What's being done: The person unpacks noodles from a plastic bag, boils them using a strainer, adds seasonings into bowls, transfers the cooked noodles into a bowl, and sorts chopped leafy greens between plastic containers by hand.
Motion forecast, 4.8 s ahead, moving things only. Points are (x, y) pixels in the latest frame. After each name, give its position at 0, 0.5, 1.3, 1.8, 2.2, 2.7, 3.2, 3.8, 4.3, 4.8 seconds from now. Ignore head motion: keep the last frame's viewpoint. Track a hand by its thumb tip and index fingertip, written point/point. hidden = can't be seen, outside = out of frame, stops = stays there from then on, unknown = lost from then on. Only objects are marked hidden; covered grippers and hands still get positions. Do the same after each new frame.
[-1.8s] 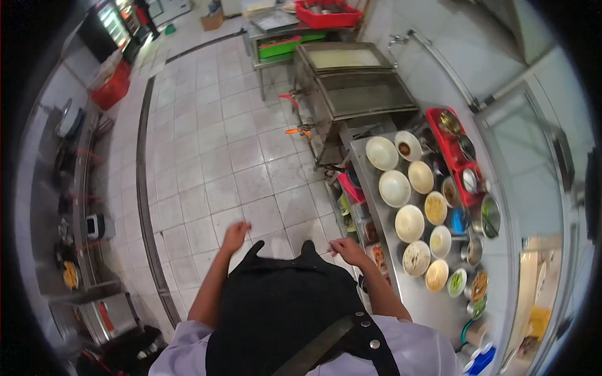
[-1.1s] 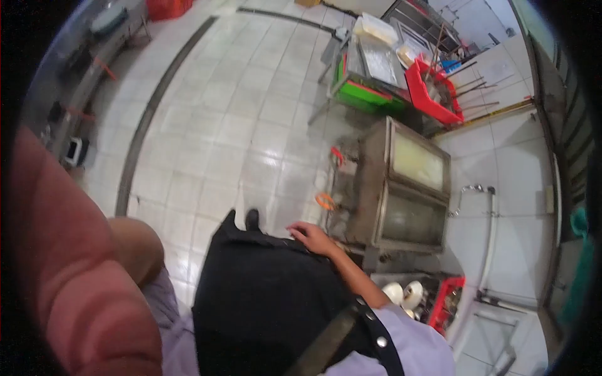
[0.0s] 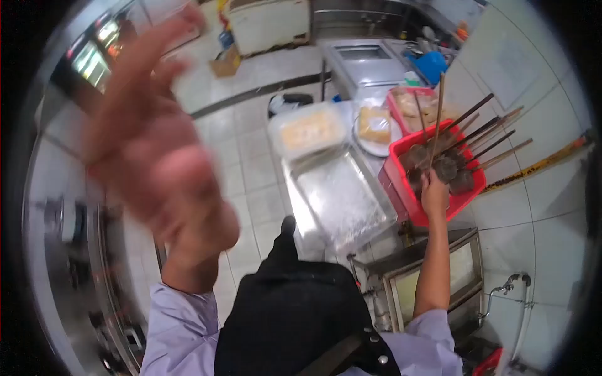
long-handled mesh noodle strainer: (428, 179) (445, 211) (347, 210) (353, 210) stops
clear plastic bag of noodles: hidden hidden (431, 100) (432, 45) (320, 63) (226, 183) (201, 264) (197, 263) (192, 255) (189, 257)
left hand: (220, 181)/(176, 116) (376, 89)/(380, 88) (440, 90)/(441, 91) (437, 30)/(438, 34) (328, 12)/(326, 23) (202, 156)/(198, 164) (174, 251)/(177, 251) (207, 267)/(200, 276) (190, 259)/(185, 263) (196, 256)/(189, 256)
right hand: (424, 176)/(428, 174) (459, 204)/(456, 203) (344, 197)/(345, 199) (301, 199)/(301, 207) (253, 95)/(269, 73) (172, 183)/(168, 188) (162, 238)/(170, 247) (156, 272)/(167, 262) (168, 250)/(180, 262) (170, 249)/(173, 253)

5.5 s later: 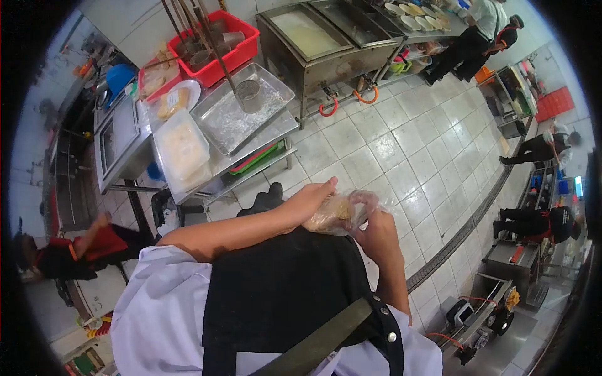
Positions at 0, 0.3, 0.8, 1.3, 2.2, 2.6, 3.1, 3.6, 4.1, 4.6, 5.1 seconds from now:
long-handled mesh noodle strainer: (248, 94) (248, 94) (248, 94) (248, 94) (248, 91) (231, 108) (222, 115) (217, 116) stops
clear plastic bag of noodles: (340, 213) (340, 212) (294, 182) (152, 88) stops
portion of yellow noodles: hidden hidden (309, 154) (256, 112) (276, 95) (255, 85) (237, 73) (229, 85) (235, 101) (236, 92) (222, 74)
left hand: (337, 185)/(340, 197) (340, 205)/(340, 206) (270, 167)/(279, 167) (131, 96)/(138, 90) (225, 67)/(222, 51) (200, 78)/(203, 83) (190, 88)/(193, 87) (182, 90)/(184, 90) (187, 95)/(184, 93) (189, 97)/(188, 94) (187, 101)/(180, 99)
right hand: (344, 225)/(355, 201) (341, 219)/(352, 199) (311, 165)/(319, 137) (268, 103)/(263, 99) (269, 96)/(278, 90) (250, 91)/(259, 84) (239, 78)/(239, 74) (237, 91)/(236, 90) (239, 99)/(235, 96) (253, 94)/(251, 92) (227, 73)/(222, 71)

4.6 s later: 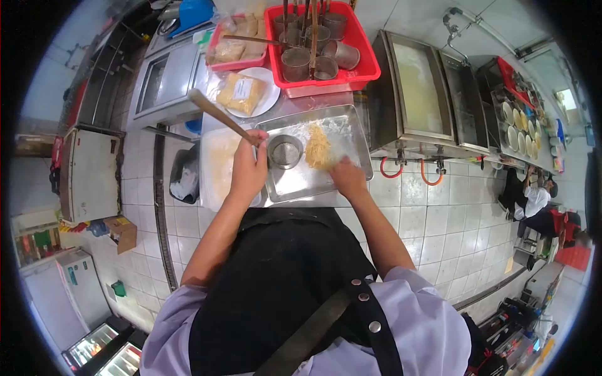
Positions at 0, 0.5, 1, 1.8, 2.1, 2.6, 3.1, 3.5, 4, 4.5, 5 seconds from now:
portion of yellow noodles: (319, 149) (320, 141) (326, 154) (328, 146) (324, 157) (321, 171) (322, 173) (323, 167) (284, 150) stops
translucent plastic container lid: (220, 166) (220, 166) (220, 166) (220, 166) (220, 166) (220, 166) (227, 165) (225, 166) (165, 150) (164, 169) (174, 162)
yellow wonton wrapper: hidden hidden hidden hidden hidden hidden hidden hidden hidden (214, 173) (249, 165)
left hand: (264, 146)/(264, 138) (259, 149)/(251, 137) (265, 148)/(263, 140) (265, 149)/(263, 140) (269, 148)/(268, 142) (218, 182)/(200, 168) (239, 211)/(228, 183) (232, 208)/(228, 205) (152, 185)/(145, 182) (149, 193)/(142, 190) (156, 189)/(150, 189)
right hand: (336, 162)/(335, 157) (323, 140)/(319, 130) (338, 164)/(341, 160) (340, 147)/(335, 135) (326, 150)/(333, 132) (326, 174)/(328, 149) (325, 175)/(326, 155) (324, 173)/(317, 161) (244, 181)/(241, 171) (218, 178)/(217, 174) (252, 163)/(255, 156)

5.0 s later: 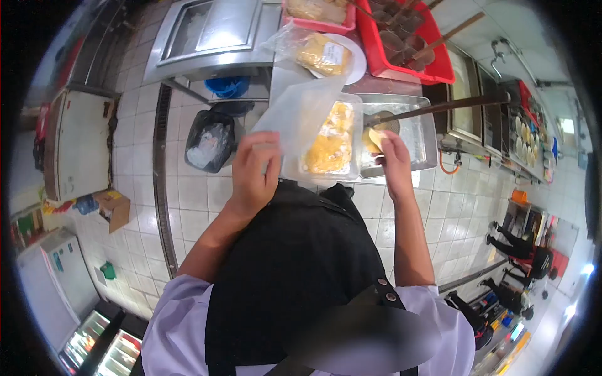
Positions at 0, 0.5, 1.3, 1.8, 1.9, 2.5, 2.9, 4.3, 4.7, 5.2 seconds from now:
long-handled mesh noodle strainer: (383, 126) (383, 126) (388, 128) (467, 132) (478, 125) (476, 112) (474, 117) (467, 117) stops
portion of yellow noodles: (381, 128) (381, 128) (388, 129) (468, 132) (480, 125) (477, 113) (475, 118) hidden (465, 117) (453, 115)
translucent plastic container lid: (299, 118) (332, 133) (315, 131) stops
yellow wonton wrapper: (376, 139) (388, 130) (408, 136) (488, 139) (497, 131) (491, 115) hidden hidden hidden hidden
metal chopsticks: hidden hidden hidden hidden hidden hidden (508, 139) (511, 131) (507, 128) (504, 127)
left hand: (276, 153)/(277, 151) (331, 186)/(336, 181) (431, 113)/(430, 105) (526, 137)/(526, 126) (532, 134)/(532, 122) (508, 128)/(508, 127) (508, 138)/(508, 137) (499, 156)/(503, 155) stops
right hand: (385, 139)/(381, 131) (366, 151)/(367, 156) (436, 209)/(431, 202) (464, 183)/(458, 187) (469, 184)/(464, 190) (508, 149)/(506, 147) (503, 143)/(502, 143) (491, 129)/(488, 128) (490, 126)/(486, 124) (492, 124)/(486, 122)

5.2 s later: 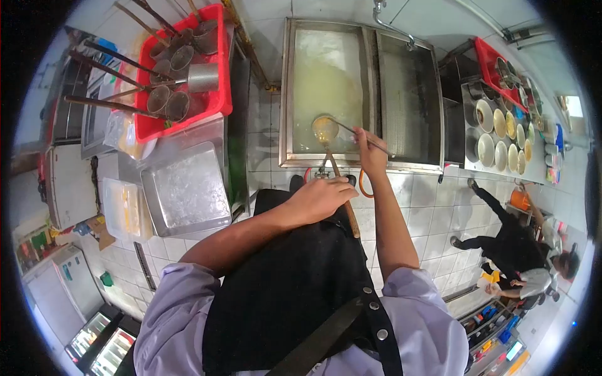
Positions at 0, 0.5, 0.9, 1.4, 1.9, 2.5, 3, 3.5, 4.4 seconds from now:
long-handled mesh noodle strainer: (325, 128) (324, 127) (324, 129) (323, 127) (325, 126) (325, 124) (334, 114) stops
metal chopsticks: (359, 136) (358, 138) (361, 136) (365, 137) (363, 134) (396, 146) (456, 150) (459, 140) (459, 140)
steel pot of yellow oil: hidden hidden hidden hidden hidden hidden hidden (532, 106) (527, 91)
metal oil spoon: hidden hidden hidden hidden hidden hidden hidden (533, 109) (530, 97)
left hand: (341, 200)/(354, 193) (344, 198)/(356, 192) (346, 198)/(360, 193) (346, 200)/(360, 194) (341, 193)/(355, 188) (343, 173)/(354, 167) (425, 179)/(410, 168) (514, 123)/(507, 121) (515, 77)/(508, 79)
right hand: (360, 131)/(355, 130) (358, 131)/(351, 133) (366, 130)/(356, 132) (368, 131)/(359, 134) (363, 127)/(359, 132) (402, 138)/(389, 139) (470, 164)/(462, 154) (468, 221)/(460, 220) (541, 145)/(536, 135)

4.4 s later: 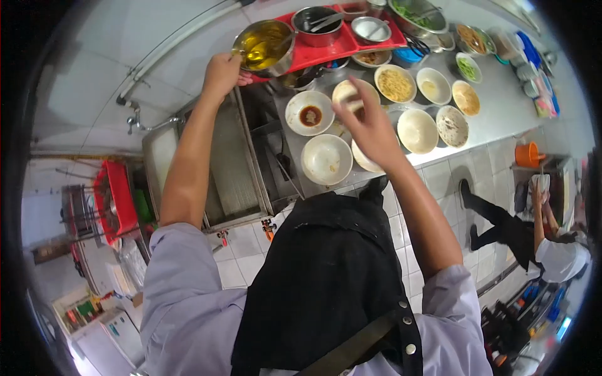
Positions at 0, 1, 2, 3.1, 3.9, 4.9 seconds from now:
metal chopsticks: (285, 171) (285, 171) (285, 171) hidden (281, 175) (283, 143)
steel pot of yellow oil: (264, 47) (277, 166) (266, 40) stops
metal oil spoon: (275, 47) (326, 148) (278, 42) stops
metal sauce spoon: (325, 21) (325, 21) (318, 22) (323, 19) (330, 136) (329, 14)
left hand: (240, 53)/(245, 64) (262, 180)/(266, 185) (246, 52)/(255, 62) (259, 130)/(264, 132) (258, 154)/(263, 154) (369, 37)/(357, 35)
right hand: (334, 106)/(352, 85) (353, 146)/(349, 145) (324, 12)/(326, 10) (327, 13)/(336, 16) (346, 134)/(347, 133) (349, 6)/(346, 7)

